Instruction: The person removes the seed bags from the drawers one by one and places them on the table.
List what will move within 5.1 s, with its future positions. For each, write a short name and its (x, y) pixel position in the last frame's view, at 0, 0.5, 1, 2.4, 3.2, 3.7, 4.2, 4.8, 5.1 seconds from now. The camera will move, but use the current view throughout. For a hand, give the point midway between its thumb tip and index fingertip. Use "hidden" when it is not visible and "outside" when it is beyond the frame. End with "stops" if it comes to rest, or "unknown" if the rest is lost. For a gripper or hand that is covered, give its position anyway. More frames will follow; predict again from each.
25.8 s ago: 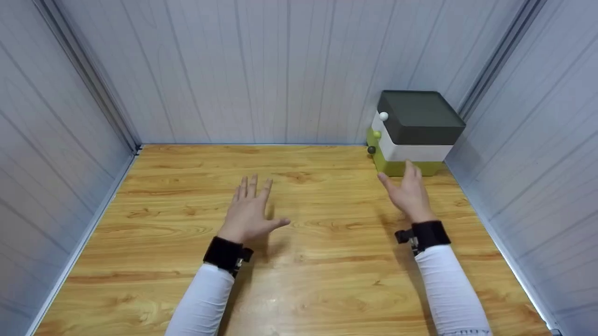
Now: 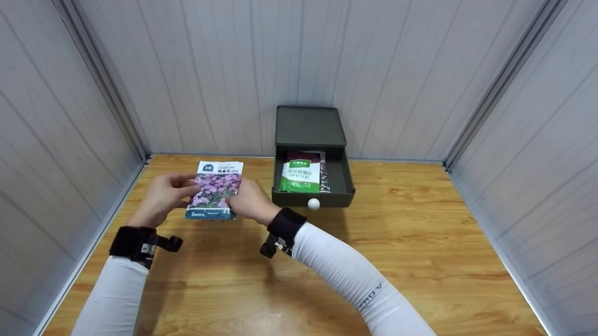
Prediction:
seed bag with pink flowers: (215, 190) (219, 197) (227, 199) (255, 206) stops
left hand: (196, 179) (201, 187) (207, 195) (234, 206) (238, 204) (235, 202) (228, 194) (215, 181) (216, 175)
right hand: (224, 189) (232, 189) (239, 193) (267, 206) (267, 211) (269, 206) unknown

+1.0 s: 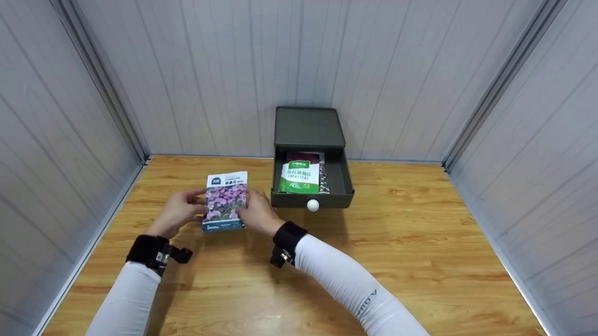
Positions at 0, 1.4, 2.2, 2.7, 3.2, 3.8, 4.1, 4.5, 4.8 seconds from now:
seed bag with pink flowers: (225, 201) (254, 207) stops
left hand: (205, 196) (233, 207) (237, 205) (234, 203) (227, 195) (214, 182) (215, 176) (230, 168) (237, 165)
right hand: (238, 195) (266, 207) (267, 212) (268, 207) unknown

